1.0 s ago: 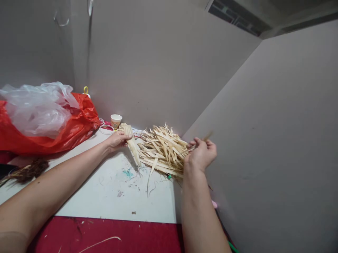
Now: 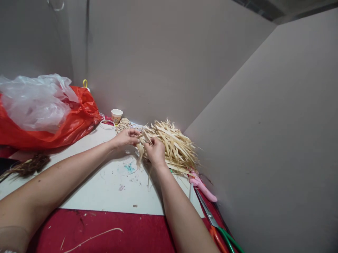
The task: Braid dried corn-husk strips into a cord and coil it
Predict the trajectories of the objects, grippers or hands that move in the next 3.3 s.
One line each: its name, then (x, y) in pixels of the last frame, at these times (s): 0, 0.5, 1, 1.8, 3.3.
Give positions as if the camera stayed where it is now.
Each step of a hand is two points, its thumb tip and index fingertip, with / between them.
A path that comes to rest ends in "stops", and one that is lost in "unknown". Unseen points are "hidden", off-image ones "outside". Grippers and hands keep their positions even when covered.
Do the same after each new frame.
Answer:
wide dried corn husk: (140, 146) (138, 138) (137, 146) (143, 143) (141, 138)
narrow corn-husk strips: (147, 138) (198, 131) (270, 141) hidden hidden
left hand: (141, 143)/(141, 137) (137, 133)/(133, 133) (137, 140)/(134, 140) (139, 149)/(143, 143) (141, 141)/(140, 136)
right hand: (147, 143)/(148, 145) (189, 134)/(196, 136) (250, 136)/(262, 133) (142, 149)/(141, 150) (138, 144)/(138, 145)

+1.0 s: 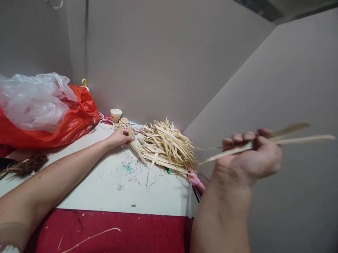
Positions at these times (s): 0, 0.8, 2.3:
wide dried corn husk: (135, 145) (142, 143) (140, 138)
left hand: (135, 140)/(132, 140) (138, 149)/(142, 142) (140, 140)/(138, 135)
right hand: (247, 135)/(259, 132) (141, 148)/(139, 150) (137, 144)/(136, 144)

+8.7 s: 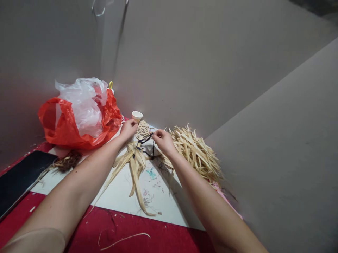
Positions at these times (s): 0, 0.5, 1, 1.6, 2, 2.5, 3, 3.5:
small bunch of corn husks: (132, 162) (132, 162) (135, 162) (134, 161) (133, 163) (135, 167) (137, 166) (139, 165)
black ribbon: (147, 142) (169, 124) (185, 114) (238, 80) (280, 33) outside (166, 139) (177, 135)
left hand: (136, 127)/(137, 127) (160, 125)/(159, 132) (159, 136)/(157, 133) (143, 129)/(143, 126) (152, 126)/(154, 124) (167, 139)/(164, 141) (175, 131)/(170, 132) (176, 139)/(178, 129)
right hand: (152, 135)/(153, 138) (180, 113)/(183, 114) (212, 95)/(216, 98) outside unknown

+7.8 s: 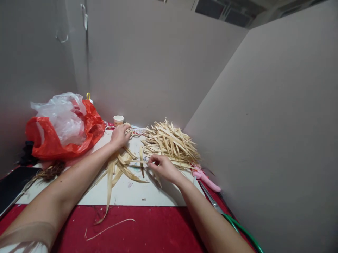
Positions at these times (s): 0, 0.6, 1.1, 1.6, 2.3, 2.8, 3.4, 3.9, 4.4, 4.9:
slender dried corn husk: hidden (158, 149) (154, 158) (157, 161) (157, 147) (263, 151) (174, 125) hidden hidden hidden
thin pale corn-husk strip: hidden hidden hidden hidden hidden hidden hidden hidden (133, 144) (138, 138)
left hand: (130, 134)/(132, 129) (154, 147)/(152, 146) (158, 148)/(151, 147) (161, 156)/(154, 156) (155, 142)/(150, 141) (143, 125)/(138, 125) (153, 140)/(150, 141) (140, 147)/(139, 146) (138, 136)/(136, 134) (139, 133)/(136, 131)
right hand: (149, 165)/(150, 167) (165, 151)/(163, 153) (156, 155)/(155, 155) (157, 157)/(157, 158) (172, 150)/(172, 153) (264, 145)/(270, 145) (176, 131)/(175, 132) (151, 158)/(147, 159) (169, 162)/(165, 164) (135, 153)/(136, 156)

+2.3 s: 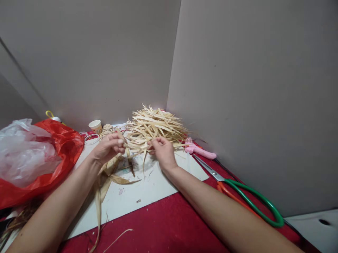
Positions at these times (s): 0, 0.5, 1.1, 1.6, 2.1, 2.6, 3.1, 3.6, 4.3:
slender dried corn husk: (132, 144) (230, 107) (140, 114) hidden hidden hidden hidden hidden hidden
left hand: (124, 142)/(120, 143) (108, 127)/(104, 129) (126, 138)/(125, 140) (121, 148)/(119, 148) (114, 139)/(111, 137) (113, 136)/(109, 135) unknown
right hand: (151, 140)/(153, 142) (230, 100)/(235, 98) (144, 120)/(144, 120) (133, 157)/(130, 160) (155, 153)/(152, 155) (110, 161)/(114, 163) outside (110, 142)/(112, 135) (116, 149)/(118, 150)

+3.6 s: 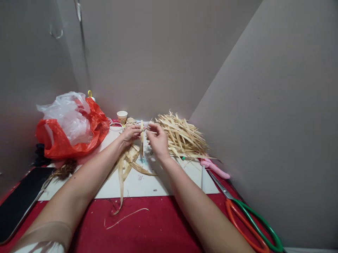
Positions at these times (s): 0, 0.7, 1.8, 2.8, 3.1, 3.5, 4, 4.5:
pointed dried corn husk: hidden hidden hidden (144, 137) (142, 139) (144, 142) (149, 127) (155, 129)
left hand: (146, 131)/(143, 129) (149, 134)/(145, 133) (145, 128)/(139, 130) (151, 132)/(144, 133) (149, 135)/(145, 133) (149, 135)/(147, 131) (150, 129)/(151, 129) (152, 133)/(151, 131)
right hand: (146, 131)/(147, 127) (146, 139)/(146, 141) (146, 146)/(144, 142) (144, 138)/(145, 141) (144, 139)/(147, 141) (147, 138)/(148, 139) (162, 130)/(161, 133) (153, 133)/(152, 136)

